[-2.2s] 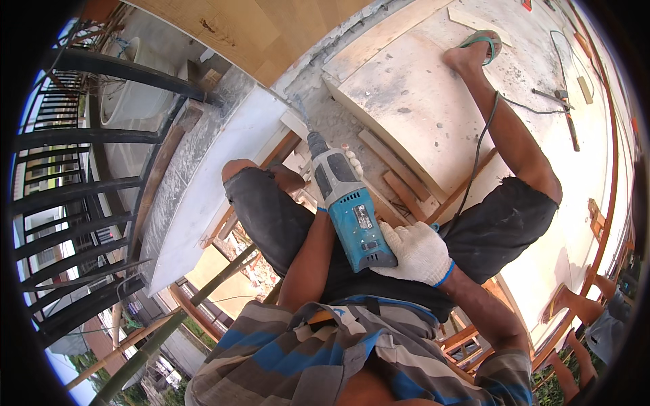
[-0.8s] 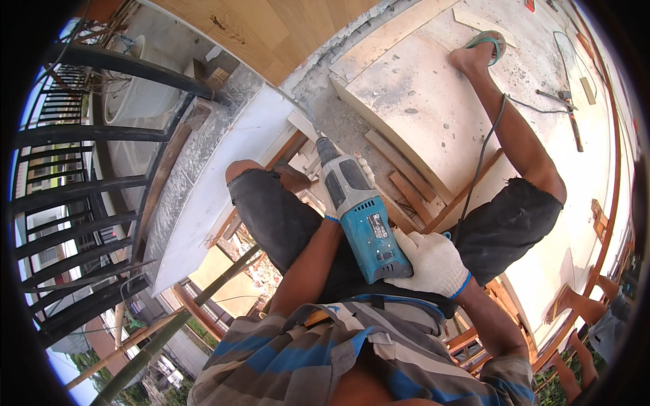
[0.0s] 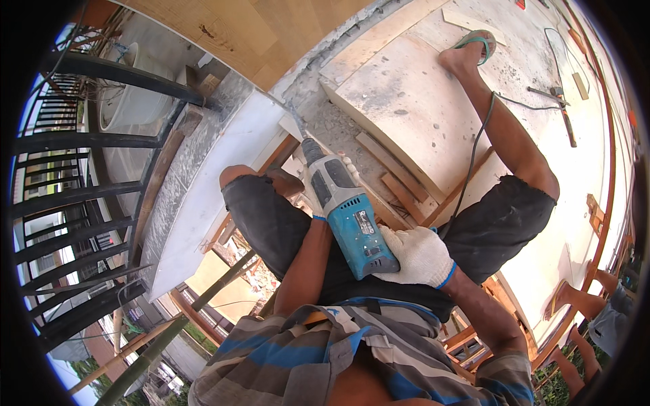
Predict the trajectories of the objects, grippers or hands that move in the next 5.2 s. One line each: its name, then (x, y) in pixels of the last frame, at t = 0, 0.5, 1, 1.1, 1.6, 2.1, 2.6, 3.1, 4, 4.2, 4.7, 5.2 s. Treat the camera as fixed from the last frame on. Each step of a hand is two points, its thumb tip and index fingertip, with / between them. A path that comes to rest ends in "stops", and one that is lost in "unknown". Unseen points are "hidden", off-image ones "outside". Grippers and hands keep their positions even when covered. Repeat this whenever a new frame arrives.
blue and grey corded hammer drill: (347, 208) (339, 201) (324, 202) (329, 202) (352, 206) (358, 209) (340, 210) (347, 205) (367, 201) (376, 198) (386, 197) (386, 197)
left hand: (301, 164)/(340, 153) (297, 156)/(336, 146) (296, 157)/(327, 148) (296, 157)/(331, 150) (314, 162)/(344, 152) (318, 169)/(345, 153) (302, 168)/(334, 154) (300, 161)/(338, 153) (329, 160)/(355, 148) (339, 161)/(364, 155) (337, 162)/(373, 154) (335, 162)/(369, 152)
right hand: (378, 272)/(385, 227) (365, 265)/(376, 220) (343, 269)/(358, 229) (351, 270)/(364, 227) (381, 276)/(391, 227) (391, 274)/(396, 229) (368, 272)/(378, 229) (378, 271)/(388, 224) (406, 262)/(406, 215) (414, 257)/(414, 209) (428, 253)/(425, 210) (431, 250)/(434, 210)

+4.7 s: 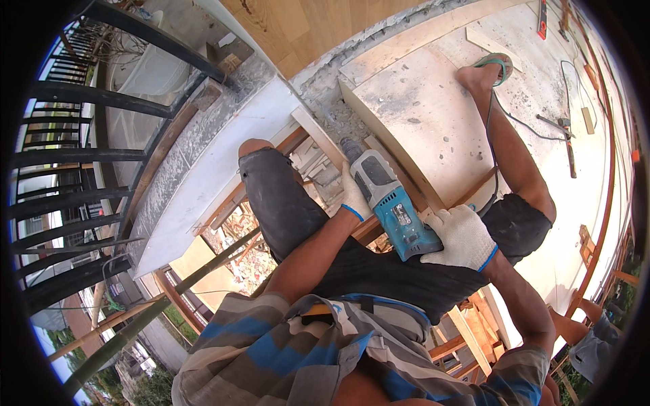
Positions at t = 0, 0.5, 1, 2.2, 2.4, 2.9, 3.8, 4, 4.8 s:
blue and grey corded hammer drill: (389, 201) (390, 202) (385, 197) (378, 198) (378, 195) (383, 206) (371, 199) (369, 203) (385, 196)
left hand: (344, 161)/(380, 158) (342, 161)/(377, 156) (339, 156)/(373, 151) (331, 156)/(366, 151) (332, 151)/(367, 148) (335, 163)/(369, 157) (323, 157)/(358, 154) (321, 157)/(354, 155) (337, 149)/(370, 148)
right hand: (426, 261)/(428, 218) (429, 258)/(436, 220) (425, 252)/(429, 217) (413, 254)/(430, 226) (411, 252)/(428, 223) (421, 267)/(426, 227) (406, 258)/(425, 230) (403, 261)/(422, 233) (415, 263)/(427, 226)

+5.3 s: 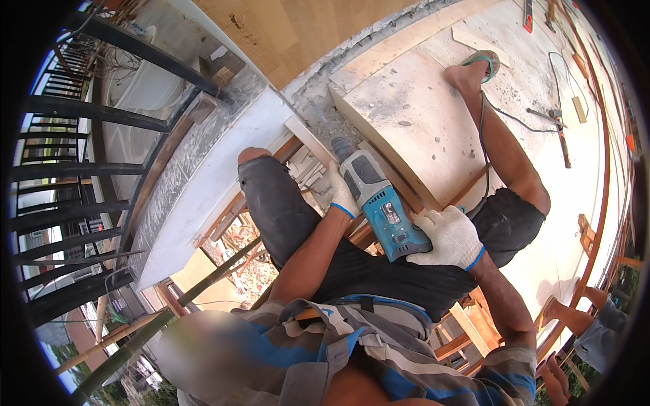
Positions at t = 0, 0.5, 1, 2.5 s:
blue and grey corded hammer drill: (379, 201) (368, 195) (368, 194) (360, 188)
left hand: (330, 159)/(363, 156) (322, 153)/(357, 151) (318, 152)/(352, 149) (313, 147)/(346, 145)
right hand: (412, 259)/(421, 224) (398, 254)/(416, 226) (398, 256)/(413, 224) (390, 251)/(408, 220)

